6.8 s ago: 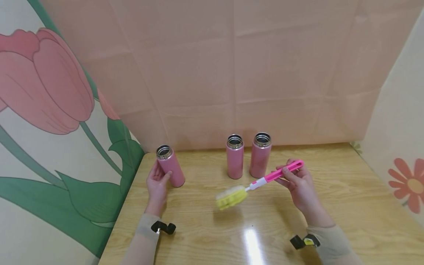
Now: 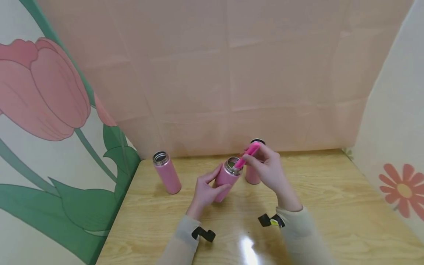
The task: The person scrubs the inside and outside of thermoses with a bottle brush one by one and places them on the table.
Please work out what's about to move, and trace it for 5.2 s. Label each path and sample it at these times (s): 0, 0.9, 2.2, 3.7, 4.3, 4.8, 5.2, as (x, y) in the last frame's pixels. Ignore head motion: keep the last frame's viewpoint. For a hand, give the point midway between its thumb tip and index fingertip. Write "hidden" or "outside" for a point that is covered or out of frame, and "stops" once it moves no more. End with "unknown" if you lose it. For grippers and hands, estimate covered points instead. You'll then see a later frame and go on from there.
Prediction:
pink bottle brush with yellow sponge head: (238, 166) (247, 175) (253, 174) (237, 176) (252, 173) (258, 173) (253, 180)
pink thermos with steel rim: (226, 180) (228, 184) (225, 183) (222, 184) (225, 186) (223, 186) (221, 188)
left hand: (234, 174) (236, 183) (233, 185) (231, 183) (232, 185) (231, 187) (230, 188)
right hand: (252, 154) (275, 159) (283, 164) (263, 162) (287, 156) (296, 157) (290, 177)

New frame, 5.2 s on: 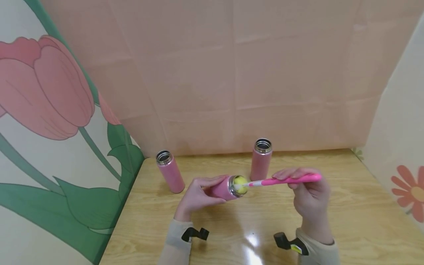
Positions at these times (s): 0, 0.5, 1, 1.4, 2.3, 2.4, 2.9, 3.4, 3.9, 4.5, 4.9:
pink bottle brush with yellow sponge head: (258, 183) (238, 187) (239, 178) (241, 177) (248, 175) (249, 175) (255, 175) (258, 174) (262, 172) (265, 171) (270, 169)
right hand: (297, 180) (259, 181) (258, 171) (262, 168) (282, 161) (283, 161) (292, 160) (298, 158) (304, 157) (309, 155) (313, 150)

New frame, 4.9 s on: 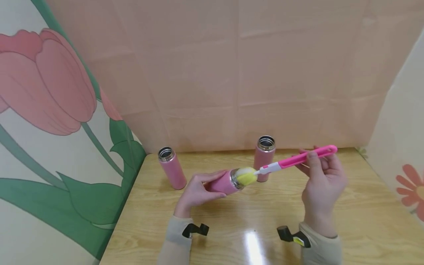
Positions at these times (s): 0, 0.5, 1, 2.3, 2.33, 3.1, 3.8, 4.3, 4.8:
pink bottle brush with yellow sponge head: (274, 167) (282, 166) (283, 166) (300, 173) (301, 174) (288, 172) (285, 165) (284, 160) (286, 158)
right hand: (319, 148) (329, 147) (329, 147) (355, 158) (355, 158) (335, 156) (334, 153) (335, 151) (338, 150)

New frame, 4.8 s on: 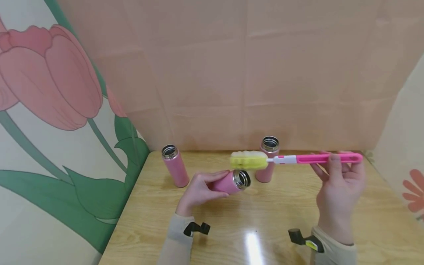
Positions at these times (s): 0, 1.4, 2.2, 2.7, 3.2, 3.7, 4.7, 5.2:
pink bottle brush with yellow sponge head: (290, 159) (296, 161) (295, 167) (295, 169) (292, 171) (292, 171) (291, 167) (304, 157)
pink thermos with steel rim: (228, 183) (225, 177) (223, 174) (224, 173) (224, 173) (223, 174) (223, 175) (224, 180)
left hand: (237, 185) (234, 178) (231, 173) (231, 173) (232, 173) (232, 173) (235, 176) (233, 169)
right hand: (343, 153) (347, 155) (346, 157) (347, 157) (342, 157) (343, 158) (344, 156) (356, 155)

